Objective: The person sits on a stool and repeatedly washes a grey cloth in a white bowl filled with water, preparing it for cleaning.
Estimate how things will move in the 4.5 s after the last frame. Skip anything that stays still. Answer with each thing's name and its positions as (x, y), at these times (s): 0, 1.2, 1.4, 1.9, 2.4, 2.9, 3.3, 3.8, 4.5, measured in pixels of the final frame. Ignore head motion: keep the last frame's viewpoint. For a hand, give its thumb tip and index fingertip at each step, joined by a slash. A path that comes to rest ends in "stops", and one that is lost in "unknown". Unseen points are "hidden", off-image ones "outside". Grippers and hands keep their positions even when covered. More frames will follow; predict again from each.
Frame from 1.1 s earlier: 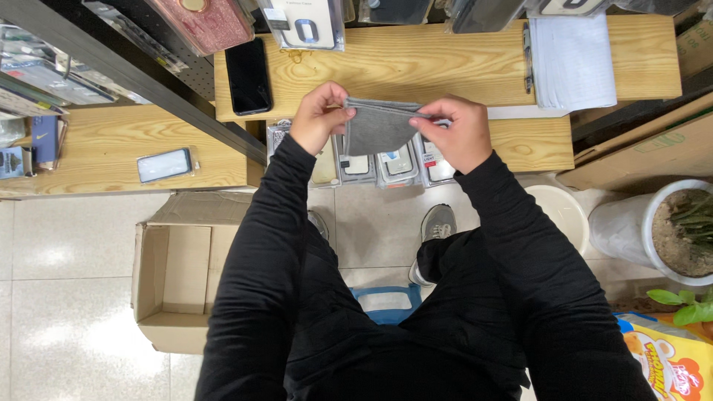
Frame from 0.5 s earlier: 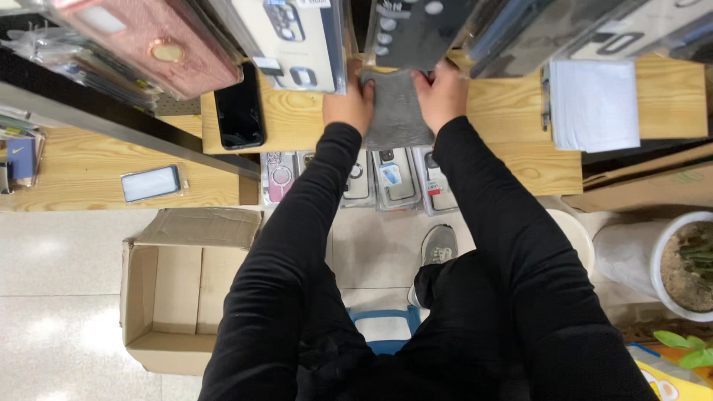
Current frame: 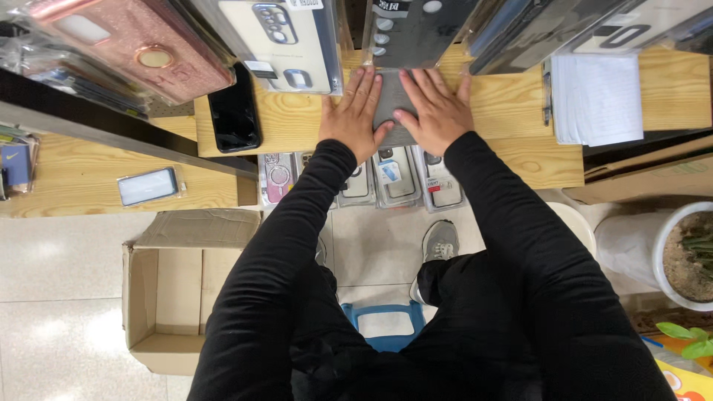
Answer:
grey cloth: (393, 108) (399, 117) (418, 150) (416, 178) (542, 144) (559, 132) (549, 135) (592, 112) (472, 175)
boxed black-rimmed phone case with red label: (439, 177) (439, 177) (439, 177) (439, 177) (439, 177) (439, 177) (439, 177) (446, 199) (395, 207)
left hand: (396, 125)/(380, 78) (403, 147)/(406, 136) (405, 147)/(402, 145) (383, 169)/(391, 141) (414, 184)/(412, 179) (432, 211)/(415, 187) (436, 196)/(421, 189) (420, 221)/(416, 201) (358, 217)/(380, 170)
right hand: (396, 115)/(403, 77) (415, 204)/(424, 183) (417, 181)/(450, 132) (500, 163)/(444, 148) (592, 135)/(549, 119) (614, 128)/(578, 114) (604, 130)/(569, 116) (609, 137)/(598, 122) (460, 239)/(477, 166)

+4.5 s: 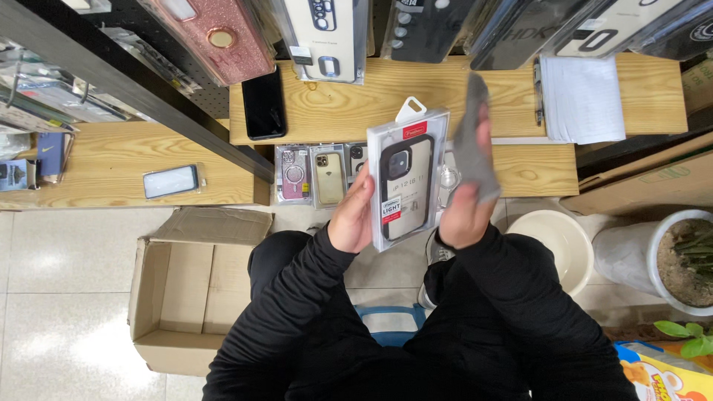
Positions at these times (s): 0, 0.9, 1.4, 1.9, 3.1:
grey cloth: (475, 139) (366, 236) (434, 182) (415, 193) (472, 205)
boxed black-rimmed phone case with red label: (407, 182) (338, 154) (405, 194) (393, 204) (414, 195)
left hand: (374, 187)/(393, 150) (288, 158)/(349, 121) (401, 237)/(399, 156) (395, 224)/(402, 168) (427, 239)/(405, 162)
right hand: (465, 193)/(478, 133) (384, 288)/(346, 261) (452, 246)/(435, 187) (407, 265)/(407, 205) (531, 217)/(478, 168)

